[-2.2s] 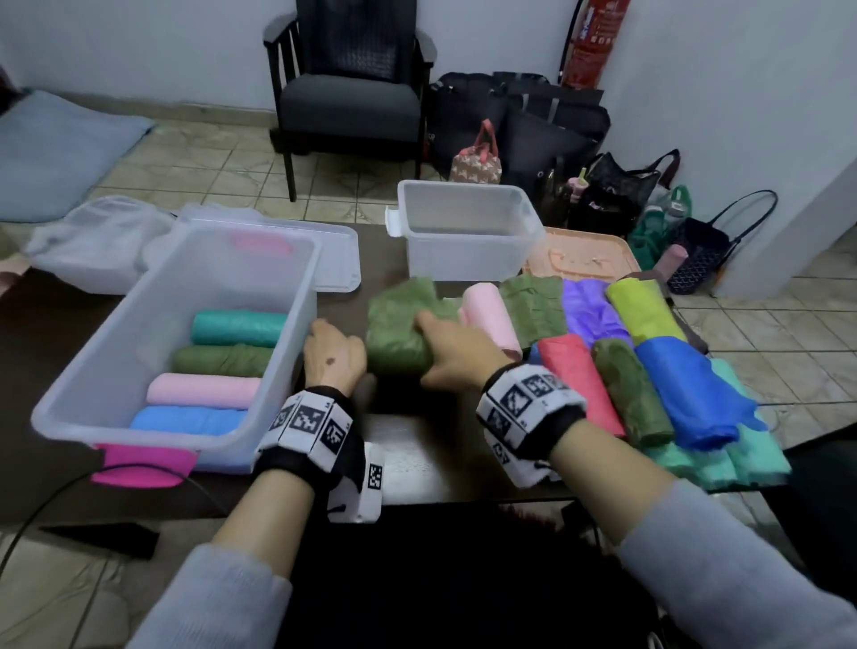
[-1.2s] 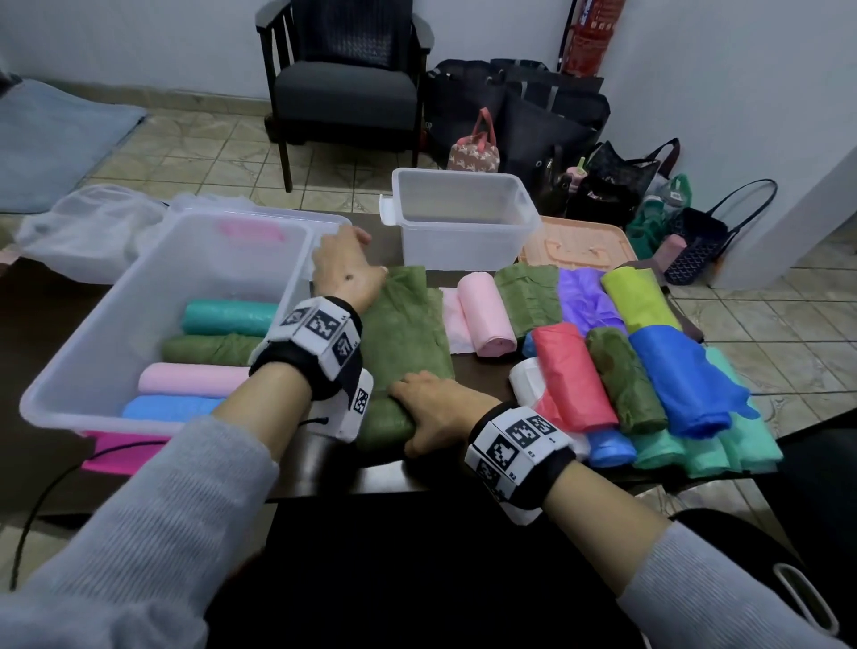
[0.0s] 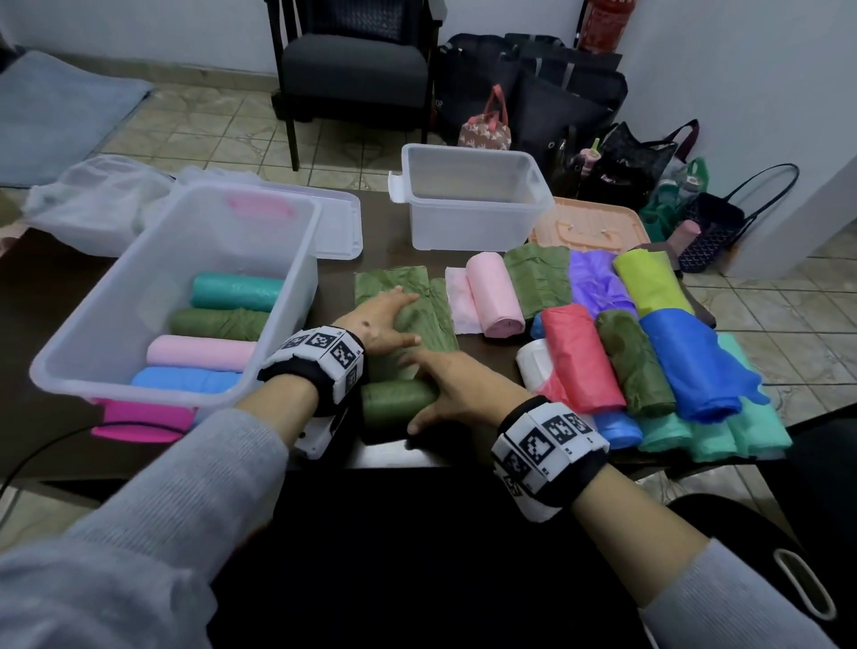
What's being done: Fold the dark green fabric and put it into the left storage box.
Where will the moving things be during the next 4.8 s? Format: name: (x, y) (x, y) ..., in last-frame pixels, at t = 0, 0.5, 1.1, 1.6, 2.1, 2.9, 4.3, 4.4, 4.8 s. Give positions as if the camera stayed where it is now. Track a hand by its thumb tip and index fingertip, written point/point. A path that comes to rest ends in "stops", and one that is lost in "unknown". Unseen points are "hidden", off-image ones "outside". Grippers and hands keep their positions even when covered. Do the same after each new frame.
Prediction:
dark green fabric roll: (402, 359) (406, 333) (405, 331) (409, 336) (412, 341) (408, 330) (305, 200) (266, 186) (210, 191)
left hand: (419, 339)/(416, 296) (398, 370)/(403, 342) (393, 355)/(396, 332) (391, 379)/(397, 342) (392, 360)/(400, 335) (381, 355)/(388, 318) (112, 233)/(72, 254) (123, 265)/(96, 292) (108, 283)/(108, 307)
right hand: (407, 431)/(399, 367) (404, 377)/(413, 359) (425, 378)/(411, 335) (409, 385)/(416, 341) (416, 374)/(408, 346) (403, 357)/(402, 319) (263, 203)/(307, 197) (221, 193)/(272, 182) (192, 227)/(224, 174)

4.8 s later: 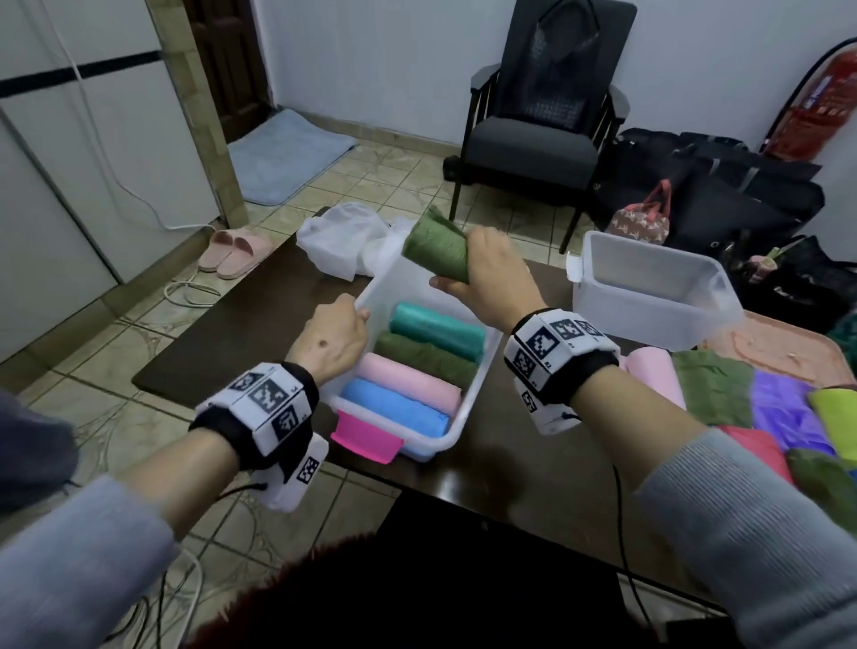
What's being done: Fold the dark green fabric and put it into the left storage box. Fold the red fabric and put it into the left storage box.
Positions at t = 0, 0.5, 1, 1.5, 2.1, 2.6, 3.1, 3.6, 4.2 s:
dark green fabric roll: (449, 252) (446, 280) (448, 288) (459, 312) stops
red fabric roll: (759, 450) (759, 450) (759, 450) (759, 450) (759, 450) (784, 508) (759, 491) (630, 466) (665, 375)
large clear storage box with pink latches: (415, 351) (440, 353) (439, 353) (443, 345) (444, 349) (452, 351) stops
left hand: (363, 305)/(353, 322) (372, 329)/(364, 348) (370, 333)/(362, 351) (378, 315)/(370, 327) (380, 319)/(373, 308) (624, 489)/(622, 461) (528, 426)/(514, 388) (518, 432)/(507, 393) (516, 431)/(508, 395)
right hand: (431, 277)/(462, 241) (428, 308)/(458, 268) (488, 278)/(469, 271) (508, 303)/(527, 270) (528, 351)/(523, 346) (747, 470)/(794, 462) (718, 476)/(775, 460) (581, 431)/(600, 425) (622, 393)/(631, 341)

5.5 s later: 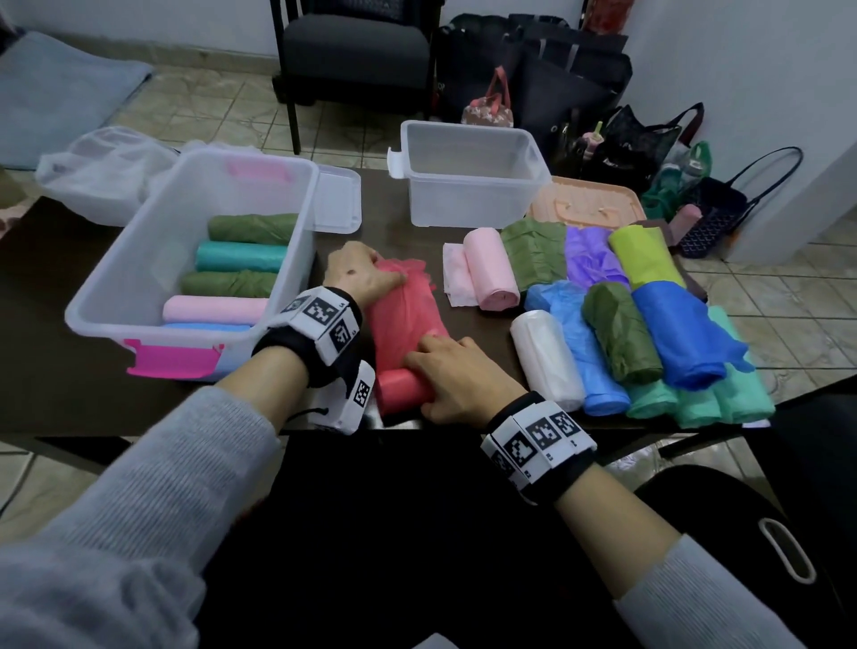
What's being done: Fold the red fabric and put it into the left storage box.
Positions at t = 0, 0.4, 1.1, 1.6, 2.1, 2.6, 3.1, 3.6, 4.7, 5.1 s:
red fabric roll: (404, 337) (407, 348) (400, 354) (403, 351) (399, 336) (406, 323) (403, 315) (415, 348) (382, 268) (126, 226)
left hand: (406, 272)/(387, 271) (427, 336)/(421, 298) (424, 337)/(424, 298) (403, 327)/(416, 288) (388, 302)/(398, 299) (402, 322)/(397, 321) (395, 304)/(392, 300) (393, 358)/(402, 328) (315, 175)/(314, 154) (74, 260)/(110, 284)
right hand: (421, 404)/(402, 365) (413, 407)/(408, 370) (402, 415)/(404, 380) (395, 378)/(405, 345) (413, 380)/(406, 346) (413, 337)/(416, 318) (416, 344)/(413, 317) (405, 371)/(416, 322) (379, 269)/(395, 272) (154, 245)/(193, 234)

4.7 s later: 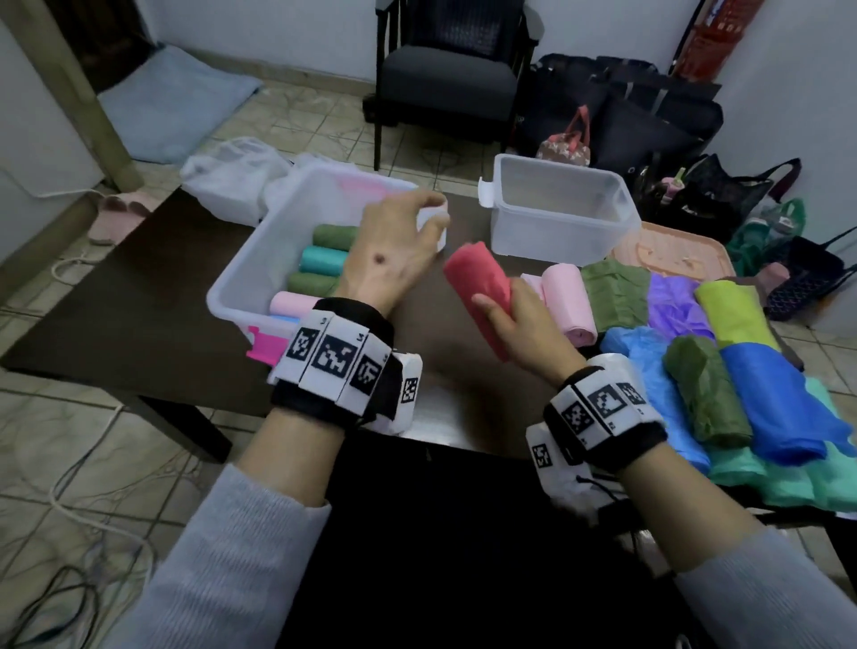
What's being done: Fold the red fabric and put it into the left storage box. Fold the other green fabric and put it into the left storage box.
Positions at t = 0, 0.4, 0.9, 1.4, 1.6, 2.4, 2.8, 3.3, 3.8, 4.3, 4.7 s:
red fabric roll: (483, 294) (286, 232) (299, 314) (316, 319) stops
dark green fabric roll: (707, 389) (707, 389) (707, 389) (707, 389) (707, 389) (667, 377) (660, 355) (503, 325) (492, 346) (494, 343) (499, 342)
large clear storage box with pink latches: (321, 265) (335, 273) (331, 273) (337, 275) (329, 271) stops
left hand: (441, 204)/(440, 184) (226, 253)/(243, 276) (219, 262)/(243, 276) (222, 261)/(225, 255) (271, 231)/(255, 205) (524, 372)/(503, 337) (523, 372)/(504, 336) (457, 303)/(465, 329) (471, 334)/(470, 347) (488, 323)/(460, 336) (507, 259)/(502, 253)
right hand: (474, 293)/(486, 298) (290, 248)/(318, 242) (282, 303)/(298, 311) (291, 264)/(284, 250) (406, 233)/(397, 213) (681, 371)/(704, 363) (661, 358)/(707, 343) (494, 315)/(515, 316) (528, 337)/(503, 323) (508, 406)/(504, 363) (500, 423)/(496, 387)

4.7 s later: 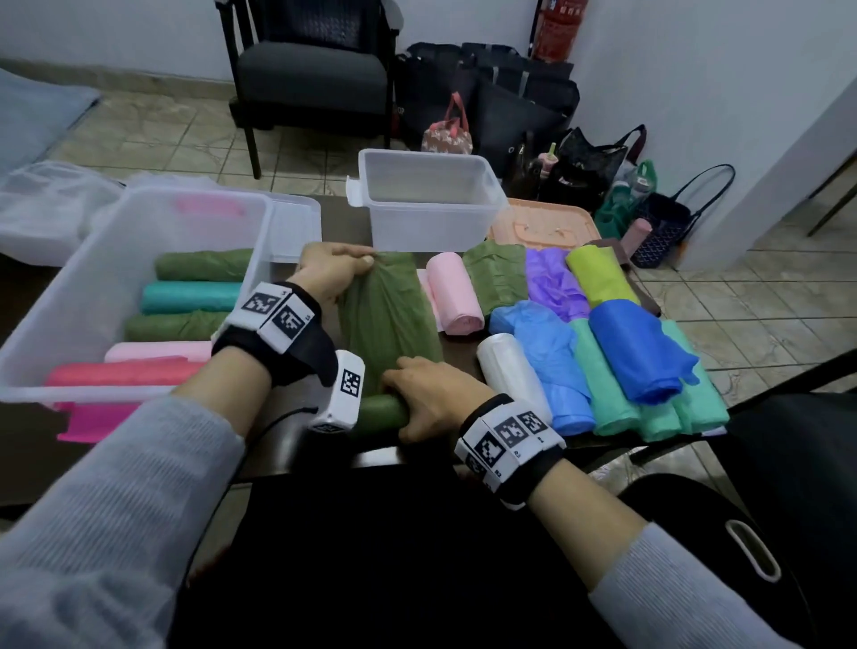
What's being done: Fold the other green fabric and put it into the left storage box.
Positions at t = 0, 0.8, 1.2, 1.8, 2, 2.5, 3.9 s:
left hand: (374, 259)/(370, 252) (402, 356)/(402, 315) (397, 354)/(398, 313) (377, 330)/(376, 333) (367, 365)/(375, 344) (364, 392)/(372, 349) (363, 385)/(376, 338)
right hand: (397, 430)/(389, 393) (389, 427)/(382, 395) (386, 443)/(381, 389) (378, 376)/(387, 356) (376, 357)/(383, 354) (385, 388)/(383, 342) (378, 387)/(395, 344)

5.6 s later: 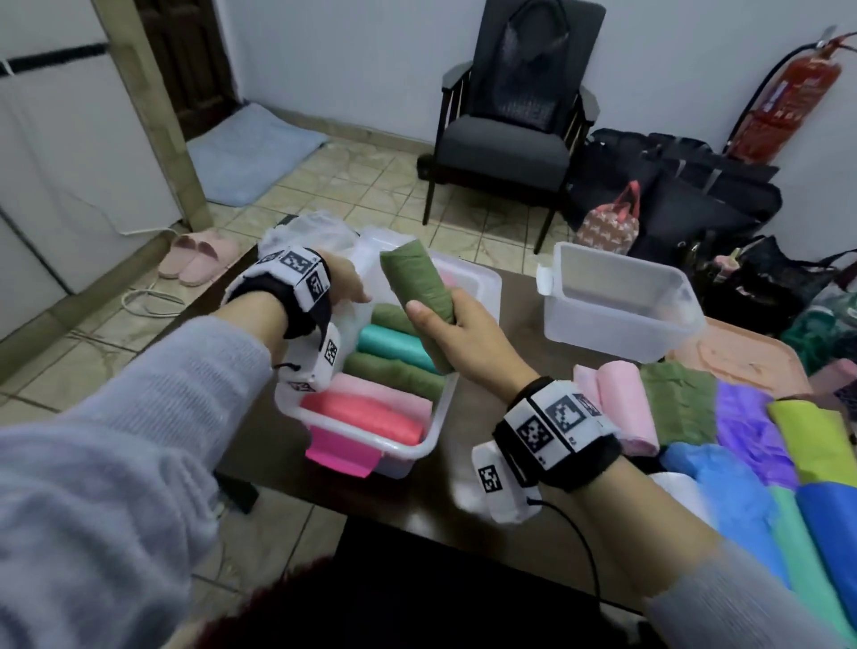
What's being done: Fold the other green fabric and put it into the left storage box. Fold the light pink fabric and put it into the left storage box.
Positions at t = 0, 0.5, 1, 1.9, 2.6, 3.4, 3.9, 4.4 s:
dark green fabric roll: (420, 294) (365, 375) (356, 397) (377, 392) stops
light pink fabric roll: (624, 405) (624, 405) (624, 405) (624, 405) (616, 402) (546, 464) (538, 453) (535, 458)
large clear storage box with pink latches: hidden (401, 349) (390, 347) (392, 356) (378, 356) stops
right hand: (409, 301)/(422, 311) (356, 385)/(371, 353) (354, 352)/(366, 333) (444, 333)/(445, 357) (627, 419)/(622, 387) (577, 488)/(554, 438) (560, 503)/(548, 457) (551, 527)/(541, 495)

